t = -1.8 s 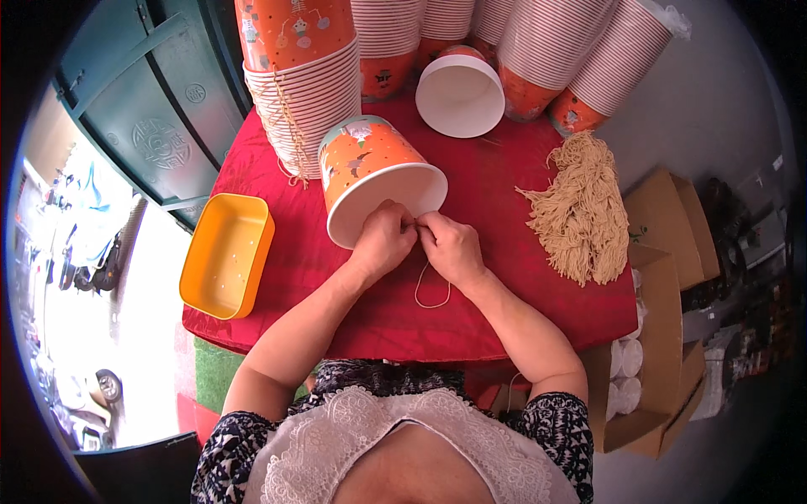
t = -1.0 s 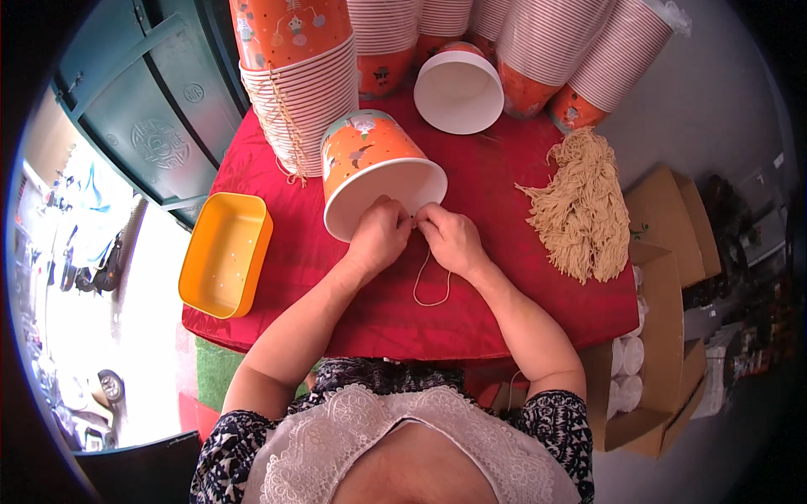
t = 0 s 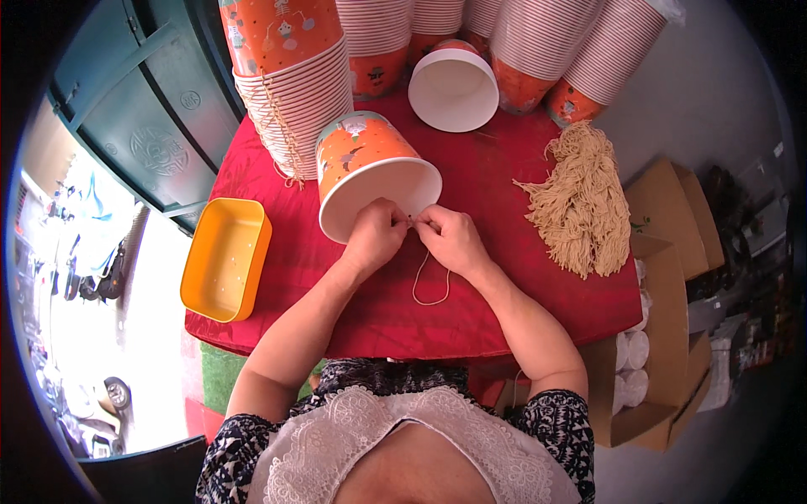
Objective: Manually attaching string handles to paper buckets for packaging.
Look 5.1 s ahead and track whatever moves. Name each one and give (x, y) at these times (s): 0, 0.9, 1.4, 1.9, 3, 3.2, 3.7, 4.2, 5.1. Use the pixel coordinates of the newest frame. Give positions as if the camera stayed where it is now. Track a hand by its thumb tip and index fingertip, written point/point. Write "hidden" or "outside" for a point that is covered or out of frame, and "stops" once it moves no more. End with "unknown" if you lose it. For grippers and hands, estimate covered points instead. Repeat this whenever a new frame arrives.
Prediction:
orange paper bucket: (375, 174) (372, 174) (377, 173) (377, 173) (387, 181) (411, 221) (377, 232) (350, 201) (342, 233)
piece of tan string: (425, 304) (423, 306) (423, 304) (425, 302) (442, 287) (459, 258) (468, 229) (464, 269) (416, 268)
left hand: (401, 223)/(400, 223) (397, 219)/(397, 222) (400, 219)/(398, 221) (402, 219)/(398, 223) (411, 286)/(421, 274) (367, 323)/(366, 277) (368, 290)/(332, 182) (383, 252)/(279, 203) (393, 328)/(371, 308)
right hand: (421, 224)/(421, 222) (435, 232)/(425, 227) (434, 234)/(426, 232) (432, 231)/(428, 231) (458, 187)/(458, 187) (469, 181)/(465, 180) (469, 181)/(458, 173) (553, 348)/(503, 331) (518, 287)/(474, 302)

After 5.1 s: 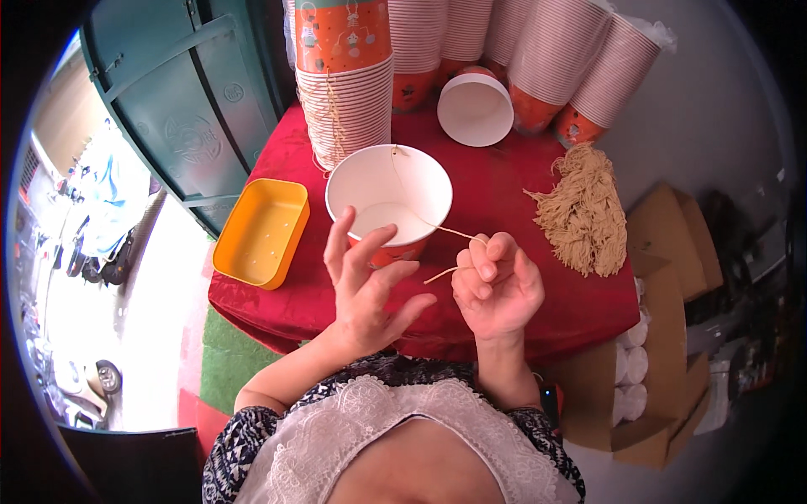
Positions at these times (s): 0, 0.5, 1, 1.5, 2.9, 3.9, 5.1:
orange paper bucket: (388, 205) (388, 205) (393, 204) (396, 207) (396, 205) (391, 181) (406, 185)
piece of tan string: (451, 231) (438, 242) (425, 244) (503, 220) (444, 211) (430, 221) (423, 222)
left hand: (422, 293)/(409, 267) (403, 296)/(406, 292) (361, 257)/(370, 241) (380, 250)/(381, 243) (416, 238)/(427, 232) (423, 238)/(412, 235) (426, 231)/(420, 236)
right hand: (531, 249)/(497, 257) (459, 281)/(458, 254) (450, 275)/(453, 277) (566, 245)/(567, 241) (436, 249)/(445, 250) (452, 231)/(458, 236) (446, 235)/(441, 229)

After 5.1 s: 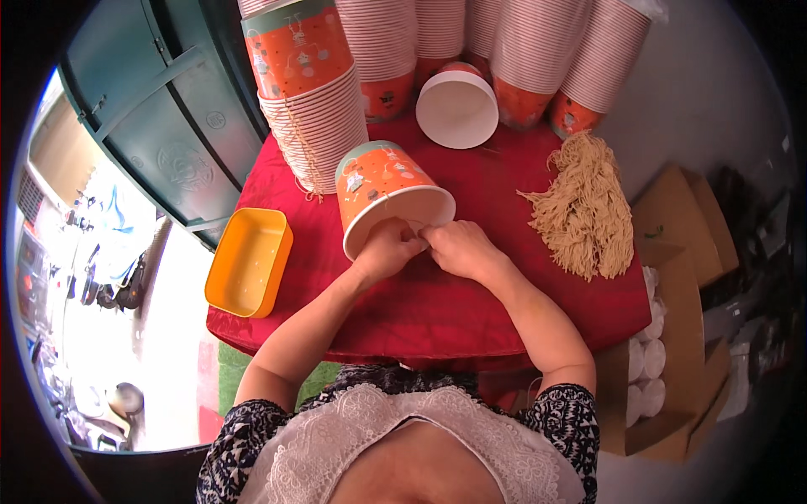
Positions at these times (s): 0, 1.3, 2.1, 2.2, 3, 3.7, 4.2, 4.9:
piece of tan string: (411, 234) (396, 252) (394, 251) (394, 252) (398, 241) (395, 238) (392, 238) (407, 231)
left hand: (414, 244)/(409, 250) (420, 244)/(416, 248) (419, 245)/(416, 248) (419, 244)/(414, 247) (418, 235)/(409, 241) (413, 240)/(409, 242) (411, 244)/(410, 239) (412, 242)/(416, 230)
right hand: (437, 246)/(431, 240) (431, 231)/(429, 226) (424, 238)/(420, 233) (424, 237)/(420, 234) (427, 236)/(427, 233) (424, 250)/(428, 249) (425, 259)/(433, 264) (430, 228)/(425, 222)

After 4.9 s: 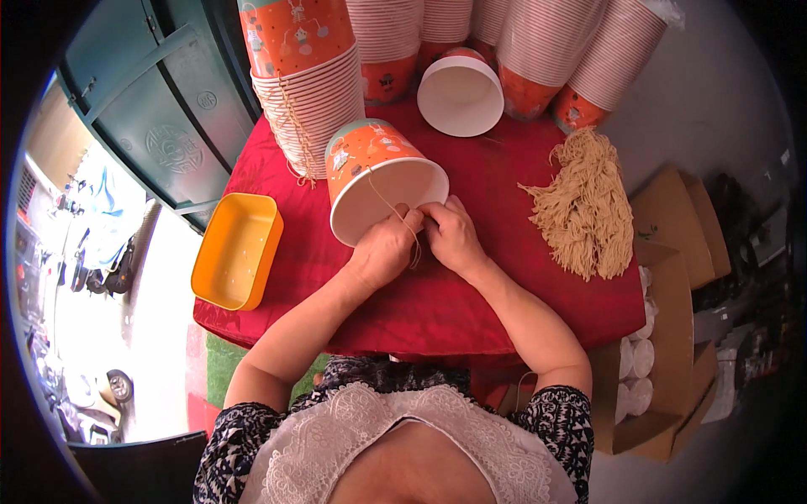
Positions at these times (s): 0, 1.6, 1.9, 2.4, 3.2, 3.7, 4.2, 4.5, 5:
orange paper bucket: (383, 179) (383, 181) (379, 184) (374, 185) stops
piece of tan string: (403, 222) (399, 234) (389, 233) (388, 233) (387, 230) (385, 235) (384, 229) (390, 233) (395, 218)
left hand: (408, 233)/(413, 221) (408, 233)/(400, 228) (402, 235)/(398, 233) (401, 231)/(397, 230) (412, 224)/(407, 233) stops
right hand: (427, 219)/(423, 213) (423, 229)/(418, 220) (421, 236)/(422, 231) (426, 241)/(424, 235) (433, 240)/(425, 234) (428, 240)/(424, 236) (427, 237)/(426, 234) (408, 249)/(423, 235) (430, 232)/(434, 235)

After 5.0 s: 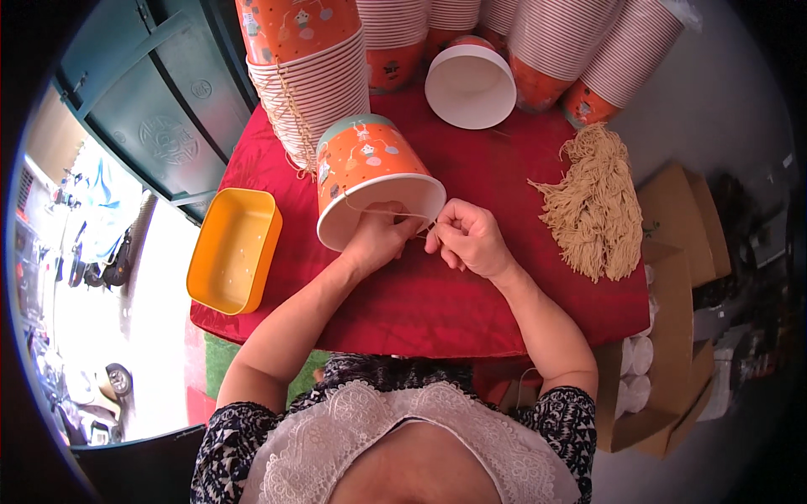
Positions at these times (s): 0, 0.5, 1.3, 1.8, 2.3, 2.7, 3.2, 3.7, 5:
piece of tan string: (401, 214) (402, 214) (401, 215) (406, 210) (407, 220) (406, 238) (405, 235) (406, 231) (397, 235)
left hand: (418, 221)/(415, 226) (420, 221)/(415, 228) (417, 221)/(417, 219) (415, 238)/(415, 234) (411, 231)/(410, 235) (410, 229)/(410, 232) (415, 226)/(411, 231) (415, 219)/(411, 227) (406, 230)/(404, 228)
right hand: (438, 229)/(442, 233) (438, 239)/(437, 235) (434, 244)/(434, 240) (430, 239)/(434, 235) (445, 243)/(456, 247) (459, 224)/(460, 237) (425, 232)/(424, 218) (426, 234)/(428, 230) (420, 226)/(423, 226)

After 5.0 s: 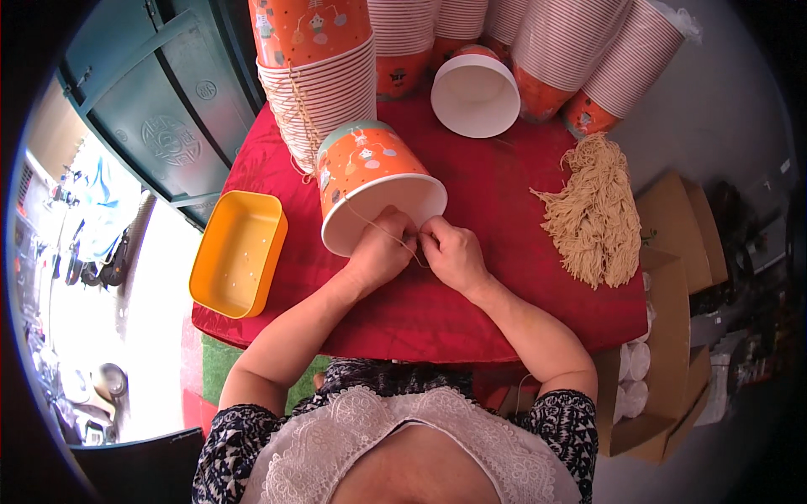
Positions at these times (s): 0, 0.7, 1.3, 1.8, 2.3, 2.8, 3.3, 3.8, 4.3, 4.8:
right hand: (424, 233)/(427, 233) (423, 236)/(425, 232) (422, 237)/(424, 235) (421, 234)/(419, 232) (421, 234)/(421, 233) (424, 242)/(427, 238) (430, 244)/(429, 239) (433, 246)/(427, 242) (428, 253)/(431, 249) (431, 254)/(433, 251)

